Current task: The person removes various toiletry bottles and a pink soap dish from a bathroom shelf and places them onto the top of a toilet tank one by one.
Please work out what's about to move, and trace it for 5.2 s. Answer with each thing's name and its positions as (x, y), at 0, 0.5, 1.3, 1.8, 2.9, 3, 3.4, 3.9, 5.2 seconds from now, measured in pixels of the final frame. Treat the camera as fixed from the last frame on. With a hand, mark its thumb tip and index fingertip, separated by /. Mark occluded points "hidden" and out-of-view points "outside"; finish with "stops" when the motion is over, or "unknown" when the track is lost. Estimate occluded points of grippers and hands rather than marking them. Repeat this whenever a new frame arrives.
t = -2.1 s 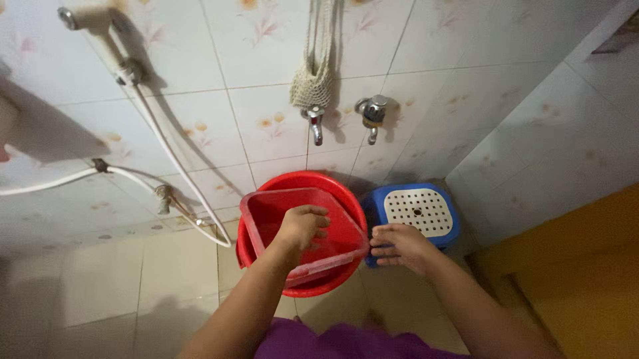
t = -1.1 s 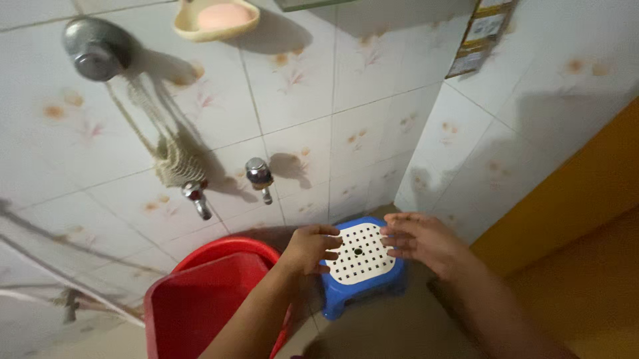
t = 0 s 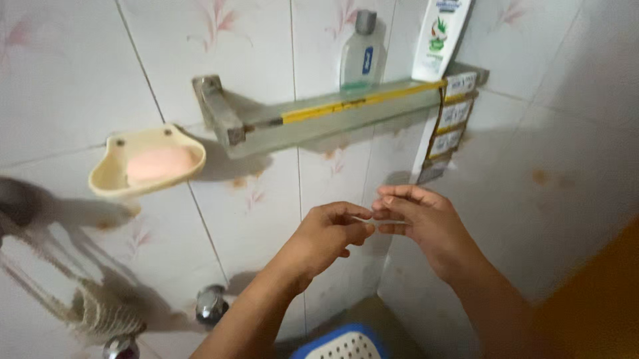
clear Kool bottle with gray cap: (360, 56) (360, 56) (371, 49) (366, 51) (368, 34) (371, 34) (359, 50) (317, 113) outside
left hand: (367, 229)/(369, 219) (381, 74)/(390, 55) (366, 66)/(348, 41) (359, 76)/(346, 52) (366, 33)/(348, 26) (371, 30)/(353, 23) (361, 43)/(333, 32) (317, 119)/(287, 105) outside
right hand: (391, 197)/(381, 195) (414, 61)/(405, 58) (390, 58)/(399, 33) (392, 59)/(387, 39) (389, 40)/(386, 32) (395, 39)/(391, 30) (389, 55)/(381, 44) (351, 121)/(342, 108) outside

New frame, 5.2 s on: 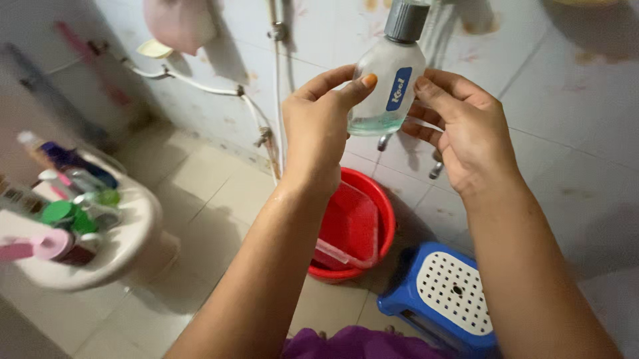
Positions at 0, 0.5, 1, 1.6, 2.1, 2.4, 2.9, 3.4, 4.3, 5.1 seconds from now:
clear Kool bottle with gray cap: (387, 80) (285, 108) (102, 169) outside outside outside outside outside outside outside
left hand: (369, 77)/(361, 69) (284, 97)/(275, 91) (186, 128)/(182, 122) (38, 188)/(44, 181) outside outside outside outside (6, 222)/(2, 220) (34, 225)/(33, 222)
right hand: (422, 81)/(413, 77) (338, 87)/(332, 86) (245, 104)/(239, 102) (97, 161)/(98, 153) (19, 190)/(25, 186) outside/(1, 196) outside outside (25, 208)/(23, 209) (46, 208)/(47, 209)

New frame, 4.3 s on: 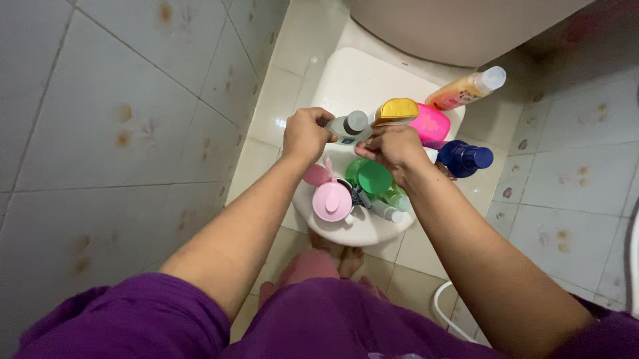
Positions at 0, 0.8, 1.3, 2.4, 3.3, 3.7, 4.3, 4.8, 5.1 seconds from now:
clear Kool bottle with gray cap: (344, 129) (357, 131) (353, 135) (330, 252) (330, 252) (330, 252) (330, 252) hidden hidden
left hand: (333, 138)/(333, 120) (334, 139)/(337, 131) (330, 138)/(335, 136) (353, 145)/(356, 138) outside outside outside outside outside
right hand: (369, 141)/(364, 132) (370, 137)/(364, 130) (366, 140)/(361, 133) (379, 168)/(373, 168) outside outside outside outside outside

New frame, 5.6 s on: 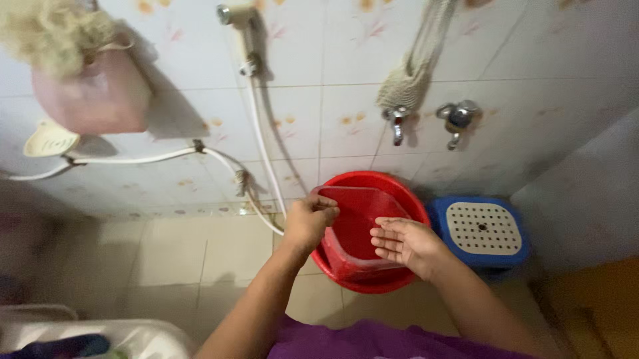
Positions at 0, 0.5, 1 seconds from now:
left hand: (334, 211)/(333, 209) (469, 187)/(465, 185) (552, 184)/(545, 184)
right hand: (388, 222)/(377, 222) (518, 203)/(503, 205) (592, 218)/(574, 218)

